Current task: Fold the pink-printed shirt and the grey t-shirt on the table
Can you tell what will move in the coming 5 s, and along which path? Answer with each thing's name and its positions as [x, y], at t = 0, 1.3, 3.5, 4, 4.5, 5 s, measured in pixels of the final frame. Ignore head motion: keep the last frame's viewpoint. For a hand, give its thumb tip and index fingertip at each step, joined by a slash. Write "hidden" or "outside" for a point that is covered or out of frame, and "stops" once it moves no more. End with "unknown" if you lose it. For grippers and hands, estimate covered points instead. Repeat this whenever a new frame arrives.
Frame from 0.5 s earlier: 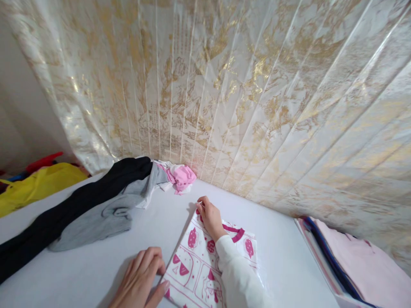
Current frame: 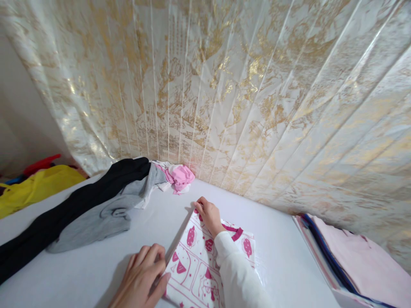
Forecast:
white shirt with pink print: [205, 269] [207, 264] [213, 266] [212, 267] [210, 263] [210, 263]
left hand: [168, 273]/[163, 282] outside/[217, 282] [247, 229]/[245, 230] [246, 227]/[245, 229] [238, 258]/[251, 248] [211, 266]/[214, 237]
right hand: [195, 203]/[195, 206] [233, 294]/[240, 267] unknown

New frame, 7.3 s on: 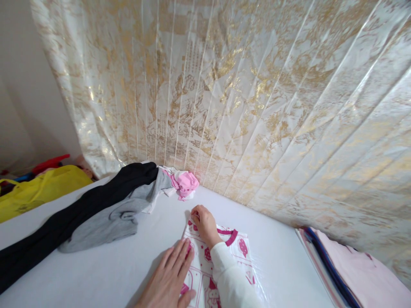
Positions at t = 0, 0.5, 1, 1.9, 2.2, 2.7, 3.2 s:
white shirt with pink print: [208, 269] [214, 280] stops
left hand: [189, 289]/[195, 251] [192, 287]/[191, 249] [170, 279]/[185, 253] [215, 284]/[219, 254] [212, 289]/[220, 259] [201, 243]/[203, 223] [201, 276]/[206, 249]
right hand: [196, 215]/[191, 215] [191, 236]/[186, 222] [209, 268]/[204, 243] [237, 271]/[238, 249] [228, 252]/[236, 235] [215, 280]/[226, 253] [229, 287]/[227, 261]

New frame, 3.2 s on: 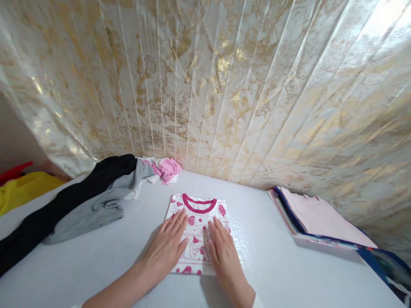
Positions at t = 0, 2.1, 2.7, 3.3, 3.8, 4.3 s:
white shirt with pink print: [197, 234] [319, 207] [324, 212] stops
left hand: [186, 237]/[189, 217] [307, 202]/[301, 199] [313, 220]/[306, 217] [298, 245]/[297, 225] [214, 237]/[216, 221] [143, 186]/[147, 176]
right hand: [209, 239]/[208, 222] [346, 211]/[338, 205] [358, 220]/[348, 216] [298, 205]/[295, 198] [277, 199]/[278, 190] [196, 232]/[194, 215]

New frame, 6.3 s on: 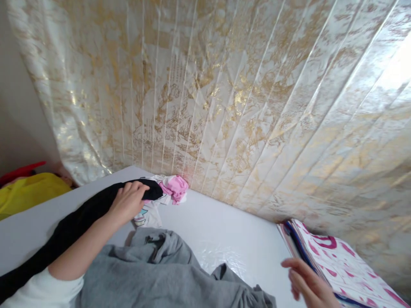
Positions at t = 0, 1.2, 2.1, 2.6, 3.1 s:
grey t-shirt: [164, 275] [211, 289] [205, 283] [241, 264] [242, 262]
long black garment: [76, 224] [61, 283] stops
left hand: [143, 202]/[148, 193] [179, 247]/[180, 237] [194, 192]/[193, 189] unknown
right hand: [278, 269]/[274, 268] [278, 268]/[273, 261] [285, 275]/[286, 276] outside [380, 175]/[377, 166]

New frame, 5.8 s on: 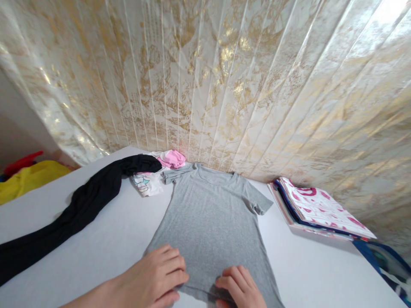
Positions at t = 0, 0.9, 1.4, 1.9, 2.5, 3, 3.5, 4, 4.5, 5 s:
left hand: [179, 290]/[186, 285] [179, 279]/[187, 284] [181, 273]/[197, 244] [186, 276]/[205, 249] [202, 261]/[216, 239] [186, 307]/[213, 273] [189, 278]/[211, 255] [192, 167]/[193, 166] [198, 176]/[199, 169] [202, 187]/[204, 177]

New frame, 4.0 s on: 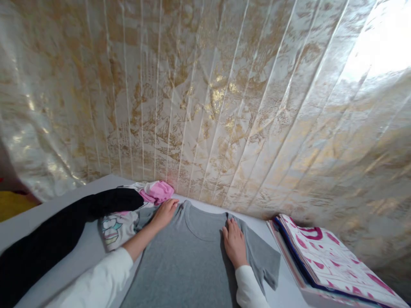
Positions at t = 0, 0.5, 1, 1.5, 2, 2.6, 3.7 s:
grey t-shirt: [191, 269] [191, 269] [191, 269] [191, 269] [191, 269] outside outside
left hand: [180, 203]/[182, 201] [187, 215]/[189, 205] [190, 232]/[193, 217] [165, 239]/[173, 224] outside/[162, 283] outside outside
right hand: [226, 229]/[228, 221] [224, 226]/[229, 216] [237, 239]/[237, 224] [234, 264]/[241, 247] outside outside outside

